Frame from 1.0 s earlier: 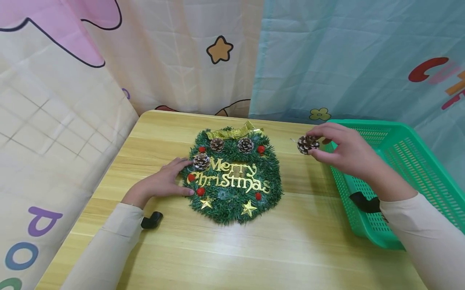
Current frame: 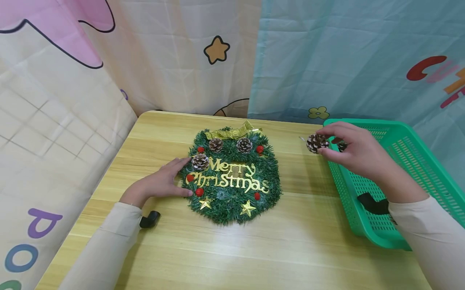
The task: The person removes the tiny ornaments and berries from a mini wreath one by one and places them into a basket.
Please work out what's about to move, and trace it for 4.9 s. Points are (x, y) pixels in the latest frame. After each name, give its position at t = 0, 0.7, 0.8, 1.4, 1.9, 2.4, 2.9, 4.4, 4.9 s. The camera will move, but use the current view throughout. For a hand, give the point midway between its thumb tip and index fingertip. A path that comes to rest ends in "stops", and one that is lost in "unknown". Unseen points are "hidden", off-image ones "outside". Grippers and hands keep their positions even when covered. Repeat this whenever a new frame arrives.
white-tipped pine cone: (317, 143) (325, 141) (327, 142) (335, 140) (339, 142) (342, 143) (344, 143) (354, 143) (362, 144)
right hand: (317, 144) (326, 143) (327, 142) (337, 140) (341, 141) (342, 142) (346, 142) (354, 141) (363, 142)

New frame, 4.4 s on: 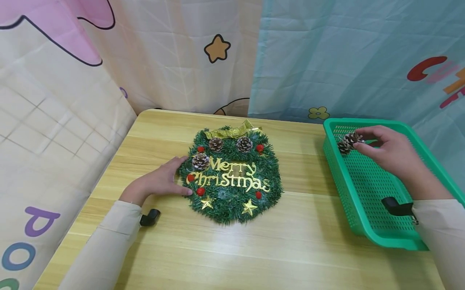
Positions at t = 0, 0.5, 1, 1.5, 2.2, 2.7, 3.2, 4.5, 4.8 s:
white-tipped pine cone: (354, 141) (361, 142) (363, 145) (367, 146) (368, 146) (366, 146) (364, 148) (358, 149) (359, 150)
right hand: (354, 139) (362, 140) (364, 144) (366, 144) (369, 144) (366, 144) (363, 144) (361, 142) (365, 137)

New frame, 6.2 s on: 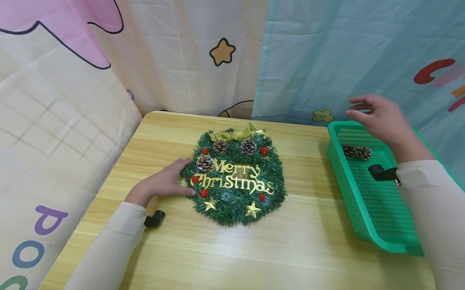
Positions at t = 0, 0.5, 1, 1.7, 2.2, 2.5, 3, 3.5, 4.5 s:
right hand: (348, 105) (327, 102) (304, 110) (280, 126) (263, 133) (256, 137) (248, 142) (246, 142) (242, 145)

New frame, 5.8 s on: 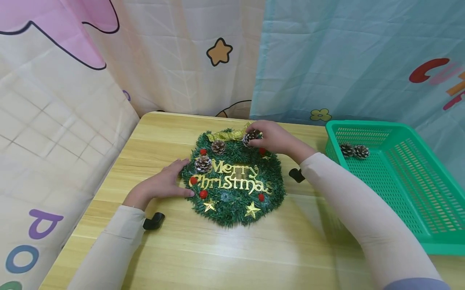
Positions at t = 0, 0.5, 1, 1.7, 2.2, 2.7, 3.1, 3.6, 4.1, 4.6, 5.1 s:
white-tipped pine cone: (253, 138) (254, 138) (255, 141) (265, 150) (278, 147) (301, 140) (318, 138) (334, 138) (348, 138) (360, 141) (359, 150)
right hand: (245, 139) (247, 138) (250, 140) (259, 151) (274, 149) (298, 140) (314, 139) (331, 137) (347, 134) (357, 137) (355, 146)

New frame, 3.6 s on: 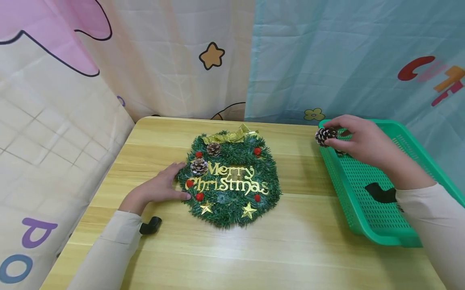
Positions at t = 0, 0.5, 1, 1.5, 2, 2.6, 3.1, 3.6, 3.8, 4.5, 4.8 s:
white-tipped pine cone: (326, 137) (341, 136) (352, 139) (352, 147) (347, 154) (347, 158) (347, 159) (346, 160) stops
right hand: (323, 136) (339, 133) (349, 135) (348, 144) (343, 151) (344, 156) (343, 158) (344, 157) (344, 156) (351, 148) (355, 143)

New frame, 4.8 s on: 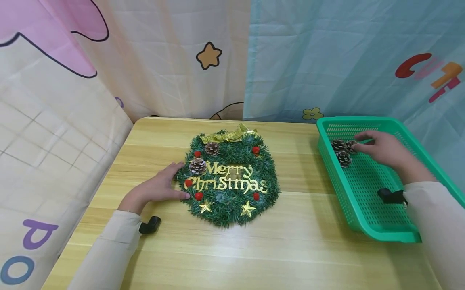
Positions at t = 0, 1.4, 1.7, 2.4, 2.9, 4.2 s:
right hand: (353, 140) (341, 131) (333, 131) (320, 132) (306, 136) (274, 152)

